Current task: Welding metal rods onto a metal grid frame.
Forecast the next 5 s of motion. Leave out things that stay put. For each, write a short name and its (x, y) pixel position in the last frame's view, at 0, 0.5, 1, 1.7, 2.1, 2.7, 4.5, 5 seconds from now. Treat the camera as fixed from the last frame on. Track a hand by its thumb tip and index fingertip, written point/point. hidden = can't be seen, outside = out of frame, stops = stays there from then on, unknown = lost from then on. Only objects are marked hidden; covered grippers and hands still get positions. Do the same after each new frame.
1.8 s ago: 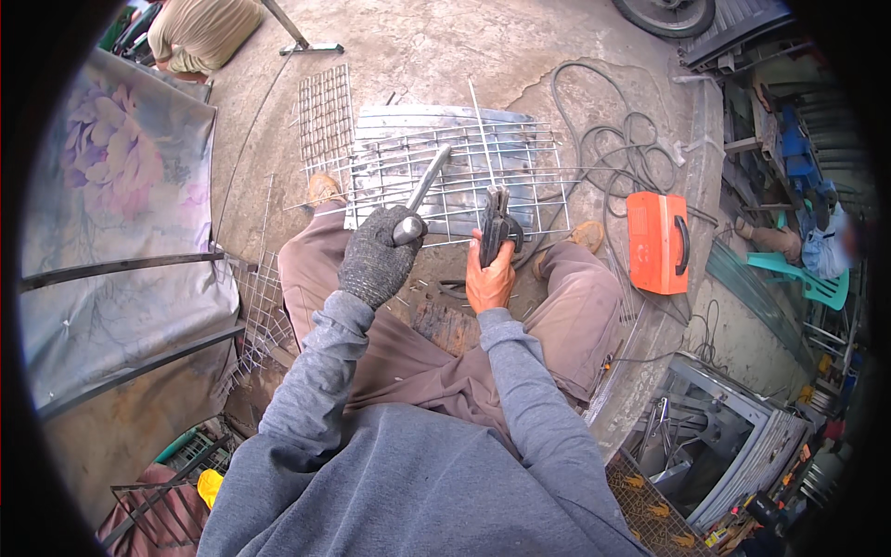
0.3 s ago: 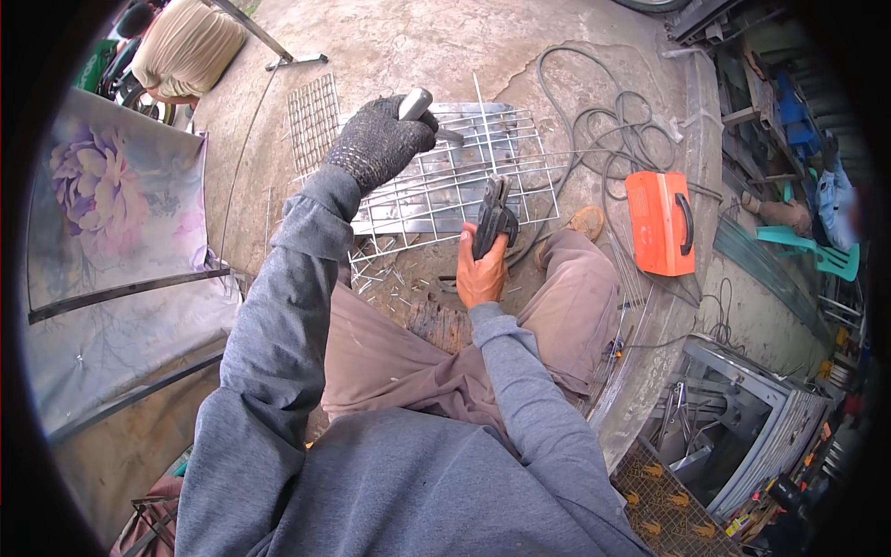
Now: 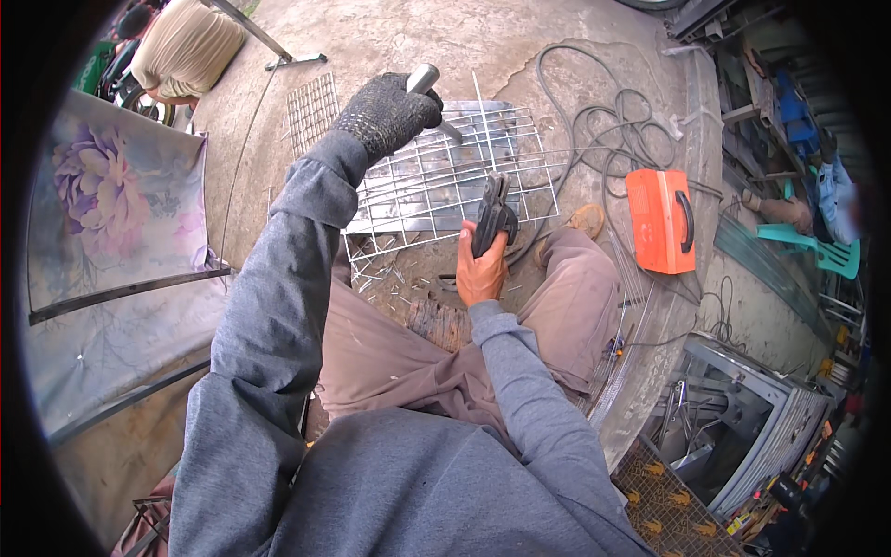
metal bar: (434, 109) (450, 100) (451, 107) (454, 121) stops
black electrode holder with welding rod: (491, 217) (518, 222) (555, 250) (545, 261) stops
left hand: (436, 113)/(430, 111) (461, 80)/(443, 73) (457, 70)/(438, 65) (461, 67)/(443, 68) stops
right hand: (465, 234)/(480, 224) (483, 237)/(495, 233) (530, 278)/(552, 266) (534, 286)/(554, 273) stops

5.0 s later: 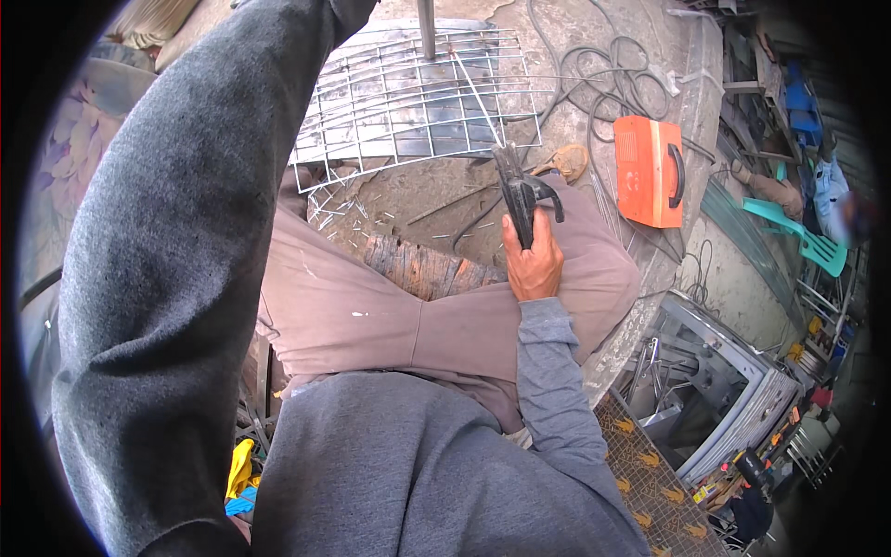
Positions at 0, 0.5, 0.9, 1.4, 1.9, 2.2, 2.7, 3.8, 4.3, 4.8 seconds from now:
metal bar: (426, 26) (424, 25) (417, 23) (425, 26) (424, 27) (426, 28) (429, 29) (392, 6) outside outside
black electrode holder with welding rod: (518, 192) (515, 191) (514, 190) (516, 191) (514, 190) (516, 192) (517, 193) (527, 156) (560, 155) (573, 161)
right hand: (505, 221)/(528, 207) (501, 221)/(526, 204) (503, 220)/(527, 202) (504, 220)/(528, 206) (498, 218)/(524, 201) (503, 219)/(528, 201) (504, 221)/(527, 205) (513, 183)/(526, 182) (537, 172)/(538, 178) (549, 170)/(541, 177)

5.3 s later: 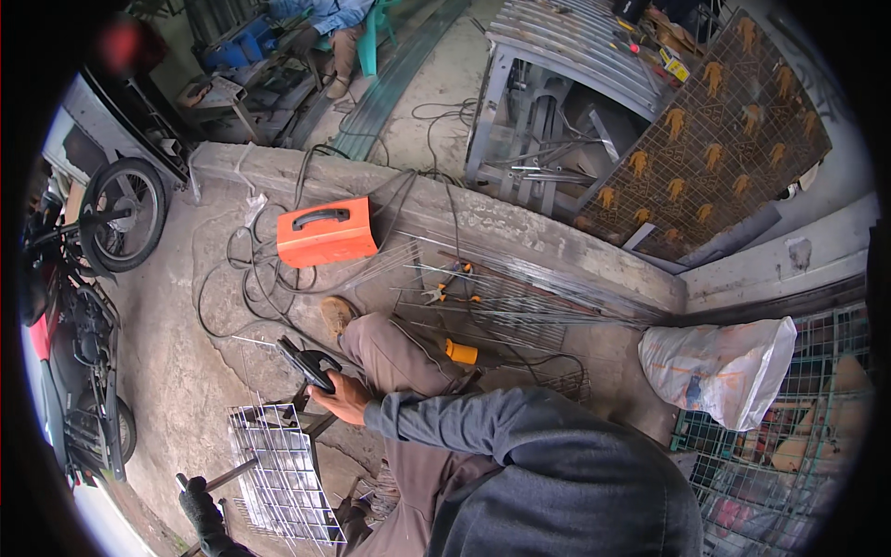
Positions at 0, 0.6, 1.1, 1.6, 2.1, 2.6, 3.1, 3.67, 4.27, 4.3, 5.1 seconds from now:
metal bar: (223, 479) (225, 482) (237, 471) (232, 476) (229, 469) (200, 453) (196, 454) (186, 447) (214, 471) (217, 467) (221, 460)
black electrode holder with welding rod: (306, 366) (320, 359) (202, 374) (226, 386) (315, 362) (329, 319) (322, 320) (319, 319) (297, 359) stops
left hand: (197, 479)/(199, 490) (205, 478)/(211, 485) (216, 465)/(218, 469) (210, 460)/(215, 469) (206, 463)/(213, 474) (205, 453)/(209, 457) (206, 456)/(208, 457) (198, 454)/(200, 451) (180, 464)/(190, 477) (178, 468)/(188, 481) (181, 487)/(191, 498)
right hand: (308, 390)/(325, 387) (324, 381)/(337, 377) (223, 422)/(219, 389) (252, 414)/(253, 386) (326, 384)/(335, 371) (338, 346)/(343, 339) (334, 343)/(342, 336) (330, 345)/(340, 335) (309, 382)/(317, 368) (304, 387)/(312, 373) (287, 406)/(296, 394)

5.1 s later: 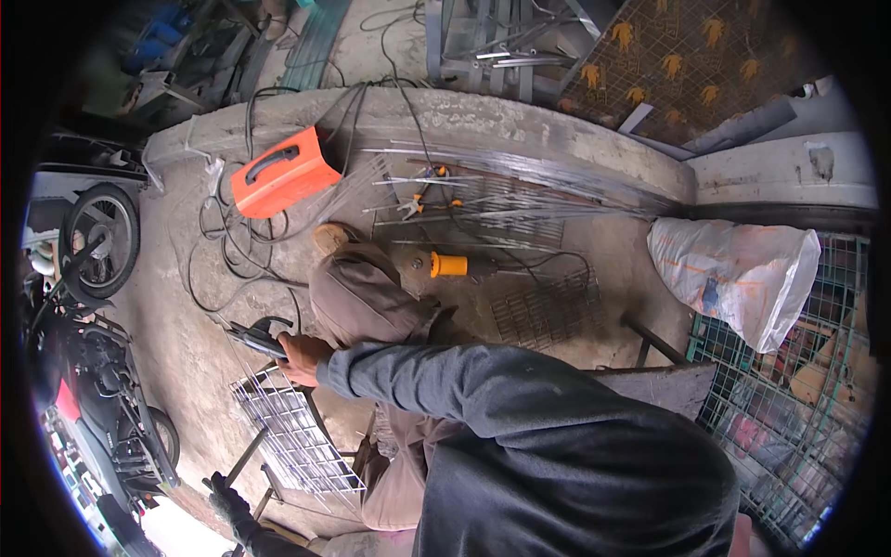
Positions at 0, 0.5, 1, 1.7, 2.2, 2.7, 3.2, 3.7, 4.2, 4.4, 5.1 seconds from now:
metal bar: (239, 464) (240, 480) (242, 468) (244, 481) (248, 489) (249, 486) (249, 484) (243, 481) (243, 477) stops
black electrode holder with welding rod: (259, 341) (266, 344) (278, 335) (272, 343) (270, 345) (270, 347) (271, 343) (286, 333) (289, 324) (286, 320) (285, 329)
left hand: (217, 506)/(230, 512) (213, 487)/(223, 496) (219, 474)/(225, 479) (218, 488)/(230, 494) (222, 497)/(233, 503) (224, 496)/(230, 498) (226, 497)/(237, 504) (223, 482)/(228, 486) (225, 476)/(226, 476) stops
right hand: (265, 394)/(270, 379) (281, 365)/(288, 349) (290, 357)/(294, 336) (289, 364)/(295, 344) (286, 363)/(294, 346) (287, 367)/(293, 350) (284, 367)/(289, 350) (299, 348)/(309, 333) (304, 342)/(314, 329) (302, 342)/(312, 328) (300, 348)/(309, 329)

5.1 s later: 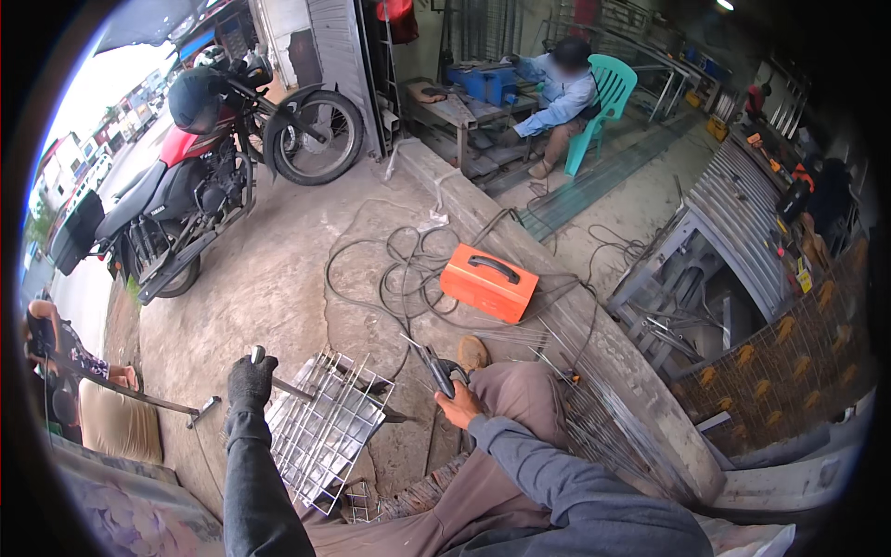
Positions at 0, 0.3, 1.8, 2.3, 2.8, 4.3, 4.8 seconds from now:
black electrode holder with welding rod: (439, 372) (440, 374) (443, 392) (442, 396) (431, 383) (474, 319) (440, 371)
right hand: (435, 393)/(449, 390) (435, 396)/(449, 391) (433, 406)/(443, 403) (432, 412)/(441, 407) (424, 405)/(436, 403) (454, 353)/(461, 351) (437, 391)/(450, 383)

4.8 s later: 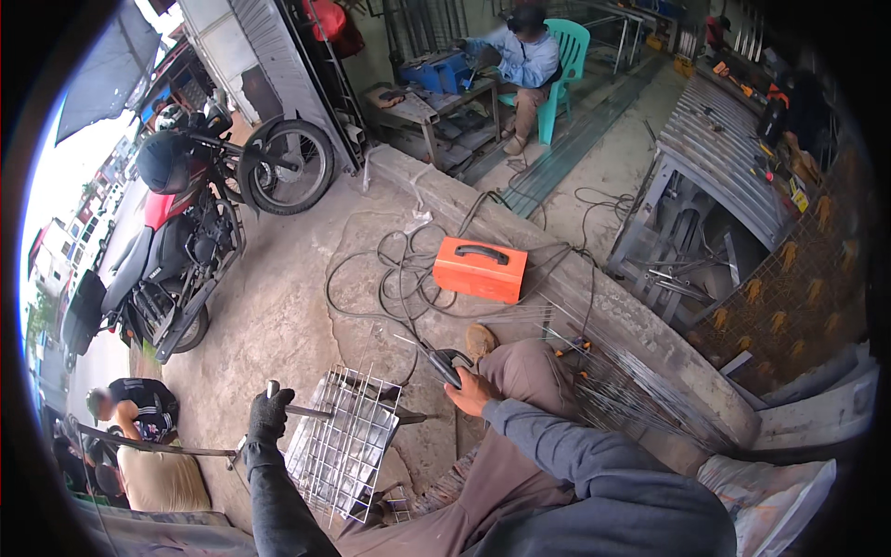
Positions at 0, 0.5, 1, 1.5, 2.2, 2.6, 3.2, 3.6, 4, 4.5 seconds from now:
metal bar: (297, 409) (291, 415) (289, 419) (289, 420) (299, 404) (299, 410) (299, 412) (304, 357) (309, 356) (297, 379)
black electrode holder with welding rod: (443, 365) (442, 362) (458, 328) (494, 298) (469, 321) (467, 339) (468, 337) (474, 334) (456, 346) (426, 343)
left hand: (287, 395)/(283, 407) (277, 398)/(272, 403) (277, 403)/(267, 408) (267, 407)/(264, 415) (295, 382)/(280, 389) (293, 392)/(279, 395) (288, 393)/(282, 400) (309, 368)/(305, 373) (318, 363)/(308, 369) (313, 383)/(309, 393)
right hand: (444, 385)/(456, 375) (445, 383)/(458, 372) (456, 358)/(471, 333) (483, 327)/(497, 309) (468, 346)/(479, 333) (463, 360)/(476, 352) (465, 359)/(472, 360) (473, 357)/(480, 351) (463, 369)/(471, 364) (428, 367)/(439, 366)

